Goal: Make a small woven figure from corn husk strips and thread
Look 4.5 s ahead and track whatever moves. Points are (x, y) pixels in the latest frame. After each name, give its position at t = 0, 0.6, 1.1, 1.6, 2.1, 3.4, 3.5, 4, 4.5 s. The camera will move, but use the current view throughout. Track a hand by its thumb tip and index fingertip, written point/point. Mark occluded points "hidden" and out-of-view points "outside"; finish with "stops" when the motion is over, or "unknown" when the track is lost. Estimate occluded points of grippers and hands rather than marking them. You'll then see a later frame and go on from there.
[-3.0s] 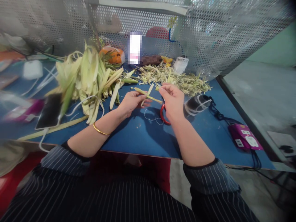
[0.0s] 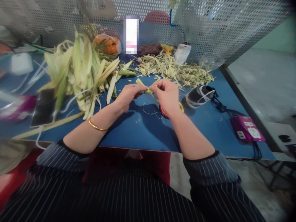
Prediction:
woven corn husk figure: (148, 90) (149, 87) (147, 89) (144, 91) (145, 94) (144, 95) (144, 95) (145, 95) (149, 89)
left hand: (148, 88)/(144, 93) (153, 90)/(151, 88) (151, 90)/(148, 89) (146, 90)/(145, 90) (149, 93)/(146, 91) (146, 93)/(146, 95) (147, 93)/(145, 95) (151, 96)/(145, 95) (149, 87)/(143, 93)
right hand: (151, 88)/(152, 89) (152, 85)/(156, 76) (150, 88)/(152, 89) (149, 90)/(144, 88) (150, 91)/(151, 95) (149, 93)/(144, 94) (149, 92)/(145, 94) (146, 95)/(148, 95) (153, 87)/(152, 88)

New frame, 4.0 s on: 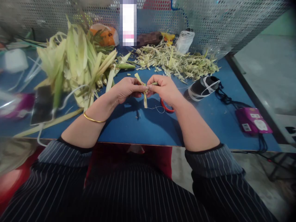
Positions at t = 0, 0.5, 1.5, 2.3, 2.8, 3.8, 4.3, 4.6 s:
woven corn husk figure: (145, 89) (149, 82) (149, 81) (146, 84) (146, 87) (145, 85) (139, 83) (140, 83)
thin white thread: (155, 108) (155, 108) (155, 108) (155, 108) (155, 108) (155, 108) (155, 108) (149, 107)
left hand: (152, 89)/(145, 89) (149, 80)/(143, 86) (146, 82)/(147, 85) (152, 89)/(148, 87) (149, 89)/(147, 90) (149, 86)/(147, 87) (141, 82)/(137, 82) (143, 82)/(139, 82)
right hand: (146, 88)/(148, 89) (153, 79)/(153, 81) (153, 79)/(152, 81) (149, 85)/(150, 86) (149, 85)/(150, 84) (150, 81)/(150, 84) (148, 94)/(151, 90) (151, 108)/(150, 109)

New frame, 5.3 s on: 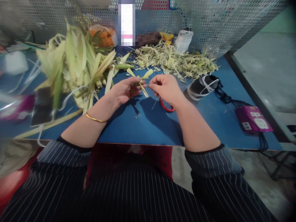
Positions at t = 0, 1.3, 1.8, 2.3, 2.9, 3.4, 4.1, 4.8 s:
woven corn husk figure: (140, 81) (142, 83) (144, 85) (145, 85) (147, 88) (141, 79) (144, 86) (146, 84)
thin white thread: (153, 94) (150, 87) (148, 88) (148, 90) (149, 92) (145, 83) (146, 85) (149, 87)
left hand: (143, 79)/(142, 79) (146, 82)/(141, 83) (148, 87)/(147, 88) (150, 88)/(147, 88) (150, 90)/(148, 89) (145, 80)/(143, 77) (150, 92)/(147, 91) (150, 88)/(149, 83)
right hand: (149, 86)/(151, 88) (151, 86)/(151, 89) (149, 83)/(147, 84) (148, 82)/(148, 84) (145, 83)/(150, 86) (150, 85)/(147, 88) (149, 81)/(146, 83) (147, 82)/(152, 85)

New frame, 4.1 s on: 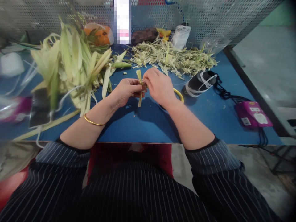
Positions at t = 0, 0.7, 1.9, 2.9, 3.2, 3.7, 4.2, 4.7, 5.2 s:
woven corn husk figure: (142, 84) (143, 82) (143, 83) (138, 75) (137, 78) (139, 79) (146, 92) (143, 101) (143, 101)
thin white thread: (143, 83) (146, 85) (145, 83) (141, 79) (140, 80) (141, 81) (146, 90) (144, 94) (141, 95)
left hand: (147, 90)/(144, 89) (147, 86)/(146, 81) (146, 89)/(143, 84) (142, 78)/(140, 74) (140, 82)/(140, 80) (136, 84)/(140, 82) (140, 93)/(140, 93) (138, 97)/(142, 95) (137, 98)/(137, 99)
right hand: (146, 79)/(143, 81) (144, 80)/(149, 83) (148, 77)/(144, 79) (144, 81)/(144, 86) (144, 81)/(142, 85) (147, 82)/(144, 86) (150, 86)/(148, 90) (147, 90)/(146, 94) (146, 92)/(143, 95)

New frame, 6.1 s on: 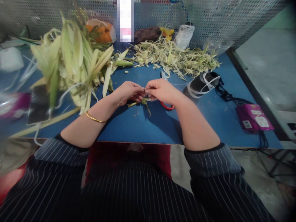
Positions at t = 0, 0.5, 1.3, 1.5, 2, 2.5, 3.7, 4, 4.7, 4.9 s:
woven corn husk figure: (144, 102) (145, 100) (144, 100) (145, 100) (144, 99) (144, 99) (143, 91) stops
thin white thread: (144, 93) (145, 92) (147, 91) (147, 92) (147, 93) (145, 91) (145, 85) (145, 85) stops
left hand: (145, 91)/(144, 94) (144, 92)/(145, 94) (147, 92)/(146, 93) (147, 92)/(146, 92) (147, 91)/(145, 90) (142, 92)/(144, 90) (141, 86)/(144, 86) (141, 86)/(144, 86) (141, 87)/(143, 87) (140, 85)/(140, 86)
right hand: (148, 93)/(147, 95) (144, 87)/(146, 89) (150, 84)/(146, 77) (149, 94)/(147, 94) (148, 93)/(149, 95) (146, 92)/(143, 90) (148, 86)/(145, 86) (150, 86)/(145, 80) (150, 87)/(147, 90) (154, 89)/(150, 93)

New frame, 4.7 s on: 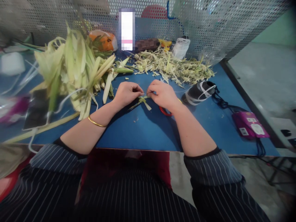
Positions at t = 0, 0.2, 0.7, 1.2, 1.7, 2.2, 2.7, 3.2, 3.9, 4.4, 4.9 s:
woven corn husk figure: (142, 99) (141, 98) (141, 98) (142, 100) (142, 100) (141, 102) (141, 105) (142, 105) (142, 104) stops
left hand: (141, 94)/(143, 94) (140, 91)/(140, 93) (137, 89)/(135, 90) (141, 89)/(137, 91) (143, 92)/(139, 93) (143, 94)/(138, 95) (145, 97)/(143, 97) (146, 100)/(145, 100) (147, 95)/(143, 94) (145, 97)/(143, 95) (140, 94)/(143, 94)
right hand: (150, 94)/(147, 97) (154, 96)/(150, 99) (151, 95)/(151, 98) (146, 91)/(148, 92) (145, 93)/(147, 95) (145, 95)/(147, 97) (146, 94)/(149, 96) (145, 90)/(145, 89) (146, 96)/(148, 98) (148, 96)/(148, 96) (145, 97)/(143, 94)

